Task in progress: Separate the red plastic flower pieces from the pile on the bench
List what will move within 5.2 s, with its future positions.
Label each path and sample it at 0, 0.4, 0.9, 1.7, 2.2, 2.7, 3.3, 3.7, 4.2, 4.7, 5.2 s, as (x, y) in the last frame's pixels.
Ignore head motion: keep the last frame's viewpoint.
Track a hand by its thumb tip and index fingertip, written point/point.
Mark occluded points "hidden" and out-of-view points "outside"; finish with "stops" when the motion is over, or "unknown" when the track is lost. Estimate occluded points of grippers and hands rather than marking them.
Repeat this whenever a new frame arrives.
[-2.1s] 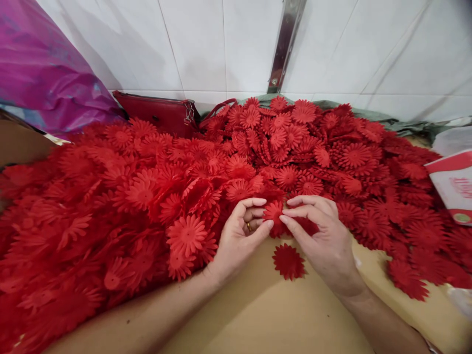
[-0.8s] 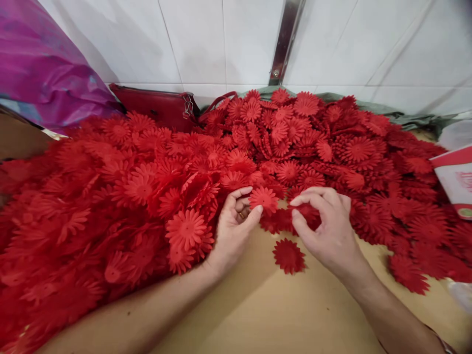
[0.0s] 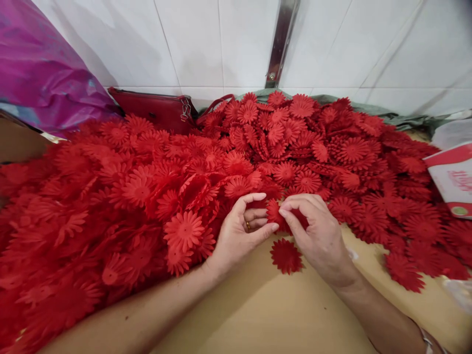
red plastic flower stack: (275, 211) (273, 211) (276, 215) (275, 216) (260, 198) (275, 211) (277, 214) (294, 197) (274, 210) (271, 214) (296, 194)
red plastic flower piece: hidden hidden hidden hidden hidden hidden hidden (251, 193) (261, 199) (261, 199) hidden
left hand: (281, 226)/(265, 198) (279, 220)/(265, 198) (281, 221)/(267, 202) (279, 228)/(278, 199) (264, 206)/(253, 193) (283, 225)/(277, 210) (275, 211)/(269, 218) (252, 199)/(245, 194) (271, 214)/(274, 212) (276, 213)/(267, 221) (263, 202)/(257, 211)
right hand: (284, 209)/(281, 213) (276, 213)/(279, 211) (285, 212)/(280, 219) (289, 209)/(287, 220) (288, 207)/(285, 206) (285, 211)/(284, 212) (295, 205)/(291, 210) (300, 196)/(299, 199) (283, 210)/(280, 209) (273, 220)/(273, 211) (301, 197)/(301, 194)

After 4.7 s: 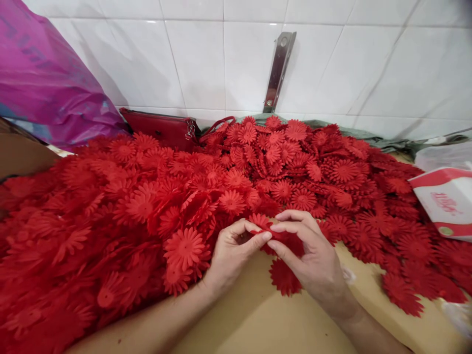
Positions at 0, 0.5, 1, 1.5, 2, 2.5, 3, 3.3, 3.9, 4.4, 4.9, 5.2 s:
red plastic flower stack: (270, 232) (294, 212) (297, 217) (293, 218) (277, 235) (273, 240) (293, 222) (292, 220) (270, 227) (268, 229) (286, 217) (274, 231)
red plastic flower piece: hidden (256, 218) (257, 225) (246, 204) hidden hidden hidden hidden hidden hidden hidden hidden
left hand: (275, 232)/(266, 240) (263, 221)/(256, 229) (268, 227)/(260, 232) (262, 232)/(262, 212) (270, 238)/(274, 237) (263, 232)/(266, 236) (251, 231)/(252, 208) (258, 232)/(262, 218) (276, 239)/(269, 236) (279, 240)/(269, 237) (257, 227)/(261, 228) (272, 236)/(269, 236)
right hand: (272, 238)/(272, 229) (298, 216)/(298, 212) (292, 220)/(300, 207) (292, 219)/(297, 212) (276, 234)/(283, 225) (273, 242)/(273, 229) (286, 228)/(281, 219) (297, 227)/(295, 217) (278, 236)/(277, 233) (283, 235)/(275, 232) (288, 223)/(293, 214) (273, 237)/(274, 218)

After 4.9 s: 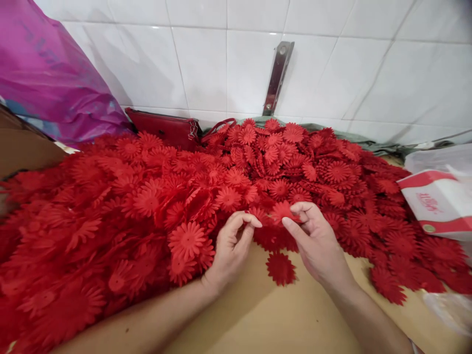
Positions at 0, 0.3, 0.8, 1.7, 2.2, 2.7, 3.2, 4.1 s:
red plastic flower stack: (282, 212) (271, 225) (261, 218) (369, 220) hidden hidden hidden hidden
red plastic flower stack: (281, 268) (281, 268) (281, 268) (281, 268) (290, 258) (311, 280) (266, 224) (256, 212)
left hand: (256, 222)/(259, 223) (269, 229)/(267, 229) (270, 226)/(260, 235) (261, 221)/(264, 206) (311, 281)/(325, 288) (345, 254)/(352, 244) (270, 227)/(276, 233) (264, 223)/(269, 216)
right hand: (284, 218)/(289, 210) (270, 231)/(272, 213) (268, 230)/(267, 229) (354, 221)/(362, 214) (317, 226)/(303, 218) (237, 254)/(236, 239) (294, 222)/(282, 216) (326, 210)/(330, 197)

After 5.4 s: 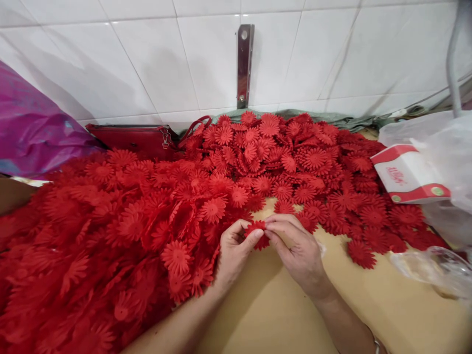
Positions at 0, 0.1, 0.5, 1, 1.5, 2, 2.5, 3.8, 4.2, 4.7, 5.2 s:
red plastic flower stack: (257, 233) (264, 230) (242, 215) (241, 214) (253, 221) (262, 226) (247, 214) (264, 227) (246, 213) (252, 218) (260, 227)
red plastic flower piece: hidden hidden (279, 215) (270, 227) (261, 249) stops
red plastic flower piece: hidden hidden hidden hidden hidden hidden (278, 218) (266, 280) stops
red plastic flower piece: hidden hidden hidden hidden hidden hidden hidden hidden (282, 219) (250, 279) (248, 304)
left hand: (268, 231)/(257, 235) (271, 233)/(261, 235) (245, 219)/(243, 215) (242, 218)/(240, 217) (257, 223)/(252, 226) (269, 231)/(258, 232) (247, 218)/(245, 216) (269, 232)/(259, 231) (245, 218)/(242, 217) (251, 219)/(247, 224) (268, 231)/(259, 230)
right hand: (269, 231)/(264, 229) (276, 226)/(272, 224) (279, 219)/(286, 209) (270, 225)/(272, 217) (265, 232)/(263, 226) (273, 228)/(270, 228) (279, 221)/(285, 212) (275, 224)/(275, 228) (286, 218)/(283, 228) (274, 229)/(270, 225) (272, 228)/(269, 230)

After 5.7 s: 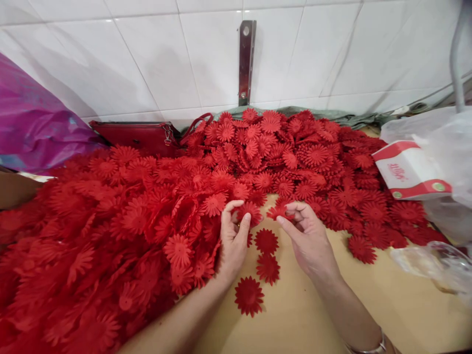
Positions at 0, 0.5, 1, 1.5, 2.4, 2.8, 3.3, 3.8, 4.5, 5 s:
red plastic flower stack: (249, 213) (259, 215) (261, 219) (260, 218) (254, 219) (257, 213) (262, 218) (251, 211) (259, 221) (264, 222)
red plastic flower piece: hidden hidden hidden hidden (287, 220) (274, 224) (273, 222) (254, 269) stops
left hand: (252, 214)/(247, 205) (266, 220)/(263, 222) (268, 223)/(264, 225) (268, 221)/(262, 226) (256, 217)/(259, 229) (266, 223)/(265, 216) (266, 223)/(263, 222) (251, 213)/(242, 199) (268, 222)/(249, 220) (273, 226)/(257, 217)
right hand: (279, 216)/(286, 210) (271, 222)/(276, 206) (268, 226)/(273, 214) (269, 226)/(278, 209) (292, 217)/(280, 222) (281, 221)/(278, 233) (269, 227)/(269, 220) (260, 255)/(258, 247) (266, 228)/(268, 224) (273, 221)/(272, 223)

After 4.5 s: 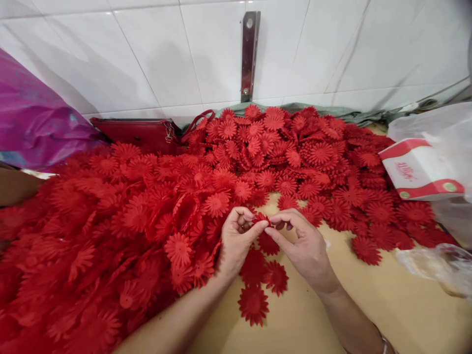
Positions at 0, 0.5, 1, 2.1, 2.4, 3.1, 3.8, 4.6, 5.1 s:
red plastic flower stack: (260, 220) (266, 222) (269, 228) (262, 217) (260, 219) (256, 224) (270, 223) (287, 212) (267, 221)
left hand: (270, 222)/(250, 219) (274, 225)/(259, 216) (271, 224)/(259, 215) (261, 216)/(258, 219) (270, 226)/(265, 220) (266, 231)/(257, 232) (270, 231)/(263, 231) (247, 216)/(255, 213) (270, 230)/(268, 222)
right hand: (268, 227)/(270, 223) (275, 221)/(274, 223) (301, 210)/(297, 207) (283, 218)/(285, 211) (276, 227)/(274, 221) (267, 228)/(266, 225) (276, 223)/(274, 219) (290, 216)/(298, 206) (271, 225)/(277, 213)

